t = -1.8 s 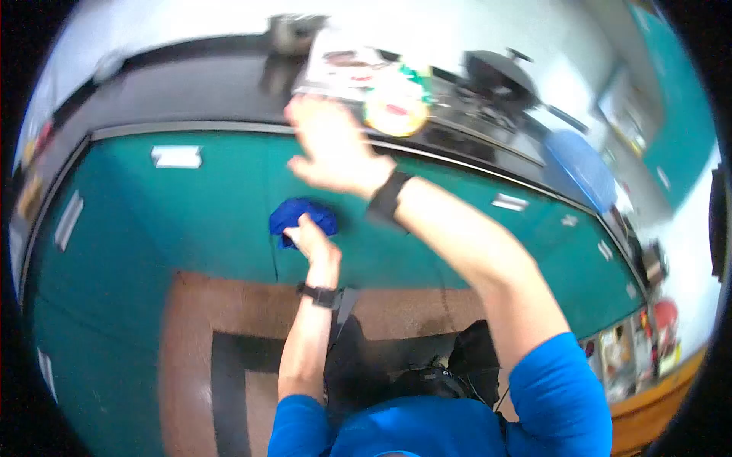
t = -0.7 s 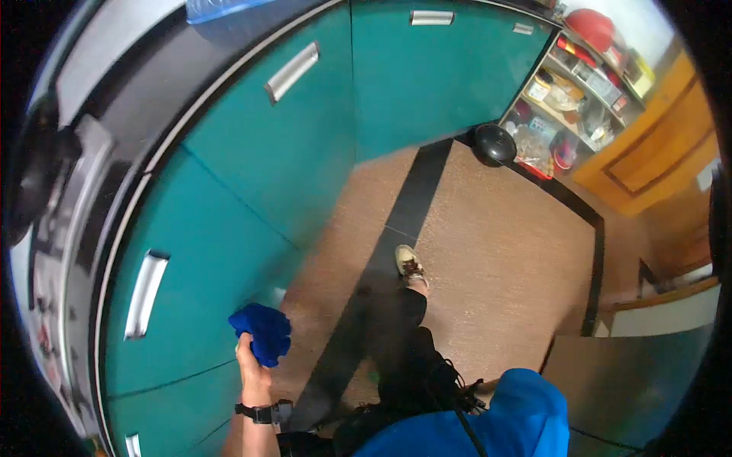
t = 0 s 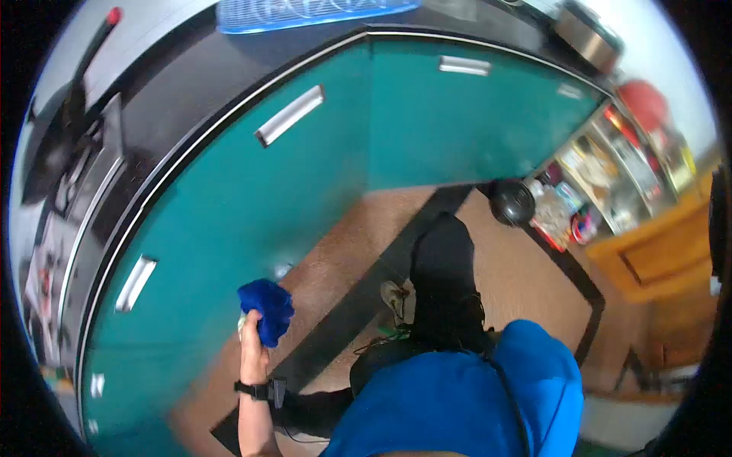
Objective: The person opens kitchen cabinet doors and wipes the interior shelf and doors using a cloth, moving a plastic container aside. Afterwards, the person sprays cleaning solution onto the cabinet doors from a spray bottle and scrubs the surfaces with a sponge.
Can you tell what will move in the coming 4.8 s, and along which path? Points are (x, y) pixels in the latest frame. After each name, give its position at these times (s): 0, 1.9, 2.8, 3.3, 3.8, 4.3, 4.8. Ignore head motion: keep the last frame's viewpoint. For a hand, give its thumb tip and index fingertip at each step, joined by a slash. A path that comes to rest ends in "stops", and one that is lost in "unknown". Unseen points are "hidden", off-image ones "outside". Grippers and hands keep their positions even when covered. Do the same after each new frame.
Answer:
blue cloth: (268, 307) (141, 105) (150, 123) stops
yellow and green spray bottle: hidden hidden hidden hidden (52, 313) (130, 306) (199, 312)
left hand: (256, 308)/(261, 297) (170, 96)/(132, 89) unknown
right hand: (486, 342)/(485, 348) (541, 180)/(540, 180) (454, 206)/(452, 216) (424, 235)/(409, 241) (436, 179)/(428, 176) (272, 186)/(264, 184) (273, 203)/(265, 191)

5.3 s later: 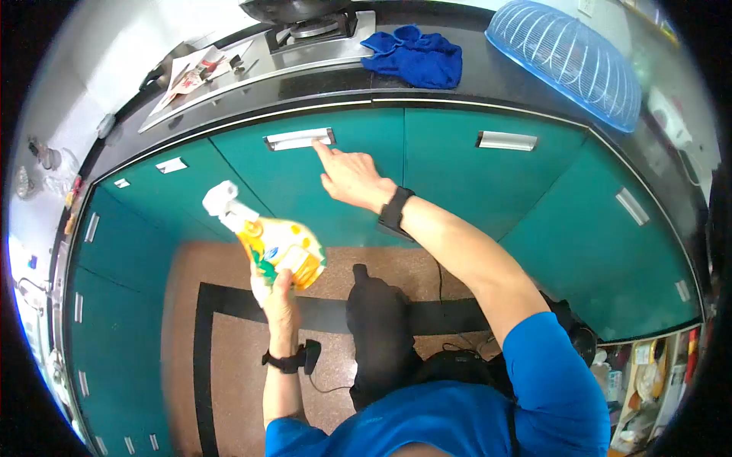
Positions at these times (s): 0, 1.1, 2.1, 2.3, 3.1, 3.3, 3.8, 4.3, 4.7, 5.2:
blue cloth: (415, 58) (415, 58) (415, 58) (415, 58) (419, 47) (447, 39) (269, 202) (259, 240) (161, 186) (164, 161)
yellow and green spray bottle: (274, 242) (166, 255) (298, 54) (290, 55) stops
teal cabinet door: (320, 183) (326, 219) (397, 244) (397, 249) (348, 255) stops
teal cabinet door: (194, 189) (194, 189) (194, 189) (194, 189) (194, 207) (170, 232) (155, 253) stops
left hand: (287, 265)/(267, 238) (182, 268)/(163, 251) (301, 65)/(277, 50) (258, 96)/(241, 83) (216, 203)/(180, 194) (177, 262)/(155, 256) (156, 300)/(138, 297) (244, 237)/(255, 220) (174, 187)/(180, 192) (187, 142)/(177, 136)
right hand: (331, 173)/(322, 141) (340, 187)/(338, 183) (393, 202)/(381, 199) (404, 201)/(392, 201) (436, 50)/(443, 34) (467, 37)/(474, 30) (261, 181)/(260, 172) (234, 216)/(250, 209) (255, 212)/(270, 211) (276, 212)/(275, 207)

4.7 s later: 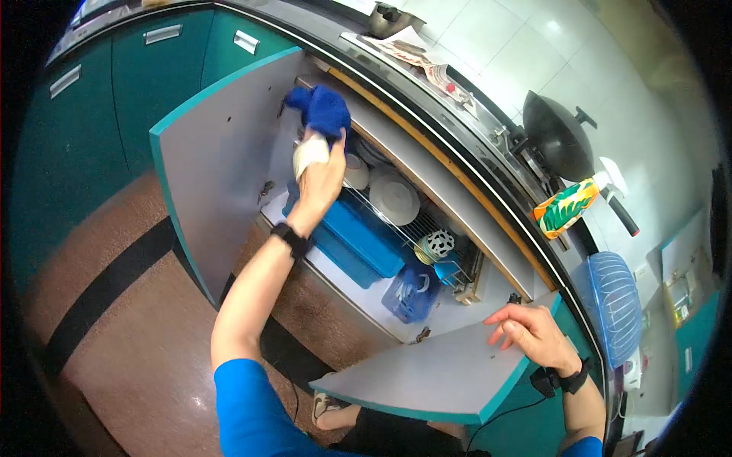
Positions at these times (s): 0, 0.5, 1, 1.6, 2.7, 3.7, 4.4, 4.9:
blue cloth: (321, 112) (326, 87) (356, 103) (475, 215) (536, 290) (468, 323) (484, 317) (486, 323)
left hand: (343, 137)/(329, 144) (373, 106)/(364, 86) (385, 124)/(377, 109) (503, 239)/(501, 218) (533, 290)/(538, 283) (449, 290)/(456, 298) (456, 287)/(476, 292) (496, 310)/(493, 294)
right hand: (504, 321)/(492, 321) (507, 331)/(501, 322) (504, 328)/(497, 304) (508, 306)/(507, 309) (524, 338)/(519, 338) (519, 305)/(512, 302) (532, 281)/(526, 280) (520, 307)/(507, 295)

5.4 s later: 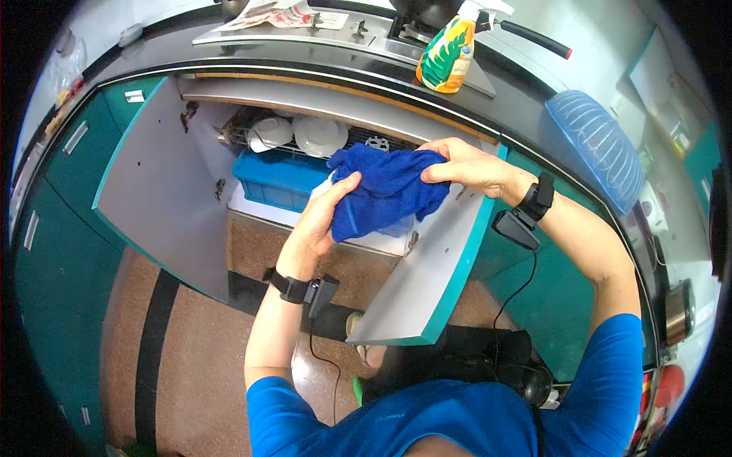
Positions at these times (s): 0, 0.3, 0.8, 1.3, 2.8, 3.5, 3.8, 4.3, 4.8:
blue cloth: (387, 190) (388, 172) (401, 177) (392, 210) (213, 94) (204, 93) (252, 89) (305, 99) (431, 130)
left hand: (356, 169)/(365, 159) (349, 143)/(340, 130) (371, 160)/(363, 149) (370, 185)/(386, 180) (224, 92)/(220, 79) (258, 70)/(251, 58) (306, 78)/(300, 65) (371, 108)/(371, 91) (494, 129)/(486, 118)
right hand: (420, 177)/(406, 161) (425, 168)/(407, 152) (431, 138)/(411, 139) (426, 141)/(410, 143) (422, 202)/(411, 196) (416, 209)/(410, 198) (420, 207)/(416, 196) (433, 211)/(445, 208) (455, 223)/(467, 219)

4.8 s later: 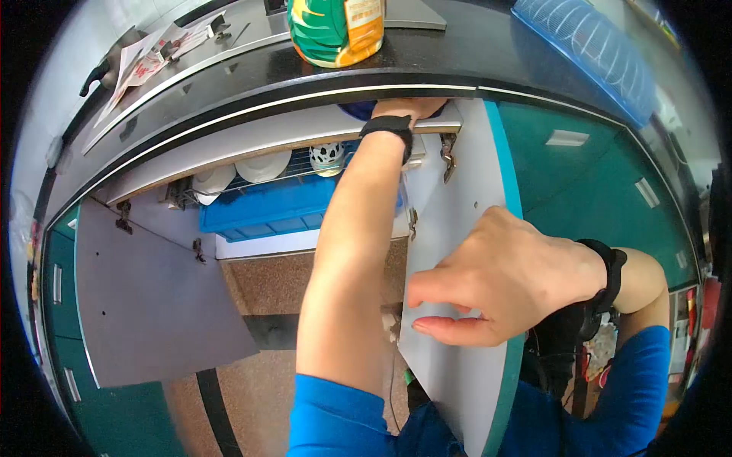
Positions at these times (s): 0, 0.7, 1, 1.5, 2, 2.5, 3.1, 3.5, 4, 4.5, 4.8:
blue cloth: (372, 110) (394, 120) (378, 124) (226, 156) (248, 244) (359, 213) (404, 157) (403, 212) (426, 168) (395, 231) (369, 255)
left hand: (462, 76)/(444, 61) (449, 116)/(446, 96) (447, 125)/(454, 107) (270, 149)/(277, 133) (215, 229)/(215, 216) (355, 192)/(346, 176) (425, 156)/(437, 137) (411, 194)/(418, 173) (426, 164)/(436, 138) (396, 209)/(400, 185) (359, 235)/(354, 217)
right hand: (432, 321)/(454, 300) (441, 325)/(452, 307) (434, 324)/(429, 312) (427, 319)/(418, 306) (436, 311)/(423, 302) (436, 308)/(421, 292) (450, 306)/(426, 290) (439, 308)/(428, 293) (433, 309)/(416, 295) (447, 300)/(428, 295) (452, 294)/(434, 283)

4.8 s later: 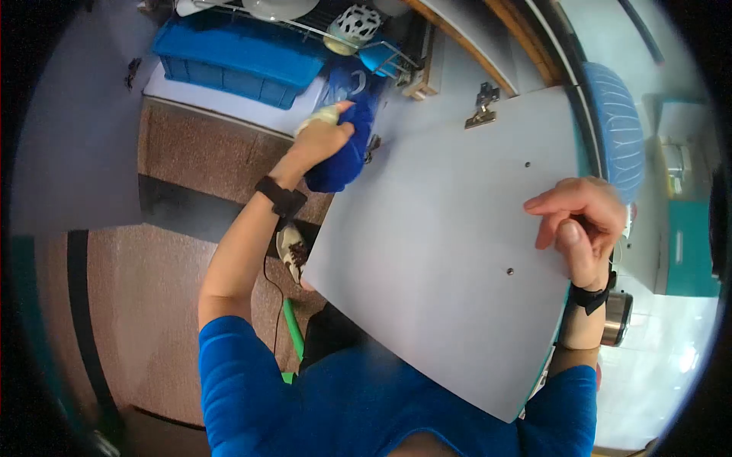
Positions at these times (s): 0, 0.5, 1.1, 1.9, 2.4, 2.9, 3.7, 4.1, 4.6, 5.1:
blue cloth: (342, 151) (335, 182) (342, 182) (223, 274) (210, 265) (244, 195) (196, 242) (231, 292) (290, 349) (180, 284)
teal cabinet door: (452, 246) (452, 246) (452, 246) (379, 211) (348, 134) (398, 156) (387, 128) (411, 151) (450, 210) (459, 220)
left hand: (347, 124)/(348, 103) (325, 166)/(326, 158) (343, 173)/(339, 160) (213, 259)/(196, 242) (196, 240)/(164, 199) (262, 201)/(260, 174) (194, 229)/(203, 184) (233, 290)/(247, 253) (298, 351)/(329, 334) (178, 274)/(193, 231)
right hand: (555, 224)/(534, 204) (558, 218)/(538, 201) (552, 204)/(532, 195) (620, 102)/(566, 95) (475, 303)/(468, 303) (317, 329)/(309, 324) (216, 286)/(238, 244) (266, 302)/(281, 276) (367, 322)/(367, 313) (401, 308)/(400, 302)

